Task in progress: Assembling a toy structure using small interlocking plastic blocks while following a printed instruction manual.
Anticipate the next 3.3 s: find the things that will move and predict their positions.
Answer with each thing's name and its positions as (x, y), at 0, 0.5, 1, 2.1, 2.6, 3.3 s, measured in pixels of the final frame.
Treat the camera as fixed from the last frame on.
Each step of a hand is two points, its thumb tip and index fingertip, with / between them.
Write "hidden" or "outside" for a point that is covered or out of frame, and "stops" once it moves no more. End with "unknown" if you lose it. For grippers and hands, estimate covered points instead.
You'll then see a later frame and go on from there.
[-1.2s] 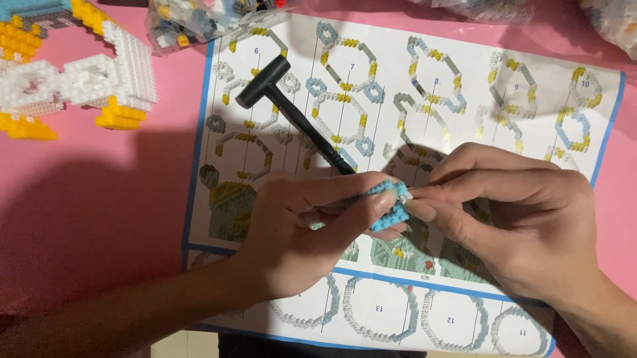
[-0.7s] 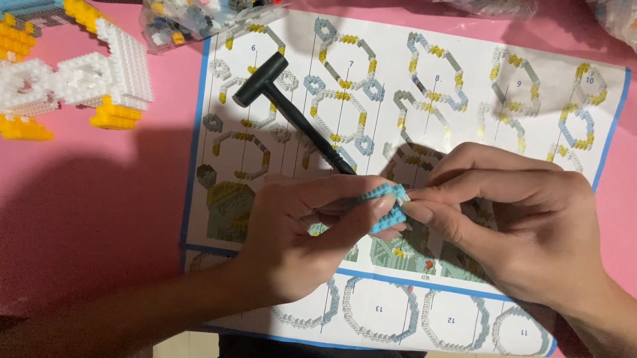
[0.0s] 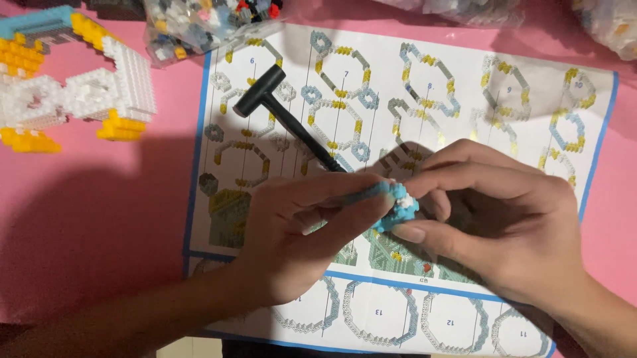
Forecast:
small light-blue block ring assembly: (391, 206) (392, 220) (394, 222) (390, 225) stops
left hand: (377, 211)/(379, 177) (391, 216)/(399, 195) (383, 205)/(394, 199) (384, 205)/(392, 207) (381, 207)/(389, 204) (378, 202)/(394, 205)
right hand: (403, 235)/(407, 189) (413, 229)/(412, 216) (422, 212)/(409, 210) (419, 221)/(406, 207) (411, 225)/(405, 213) (417, 214)/(407, 209)

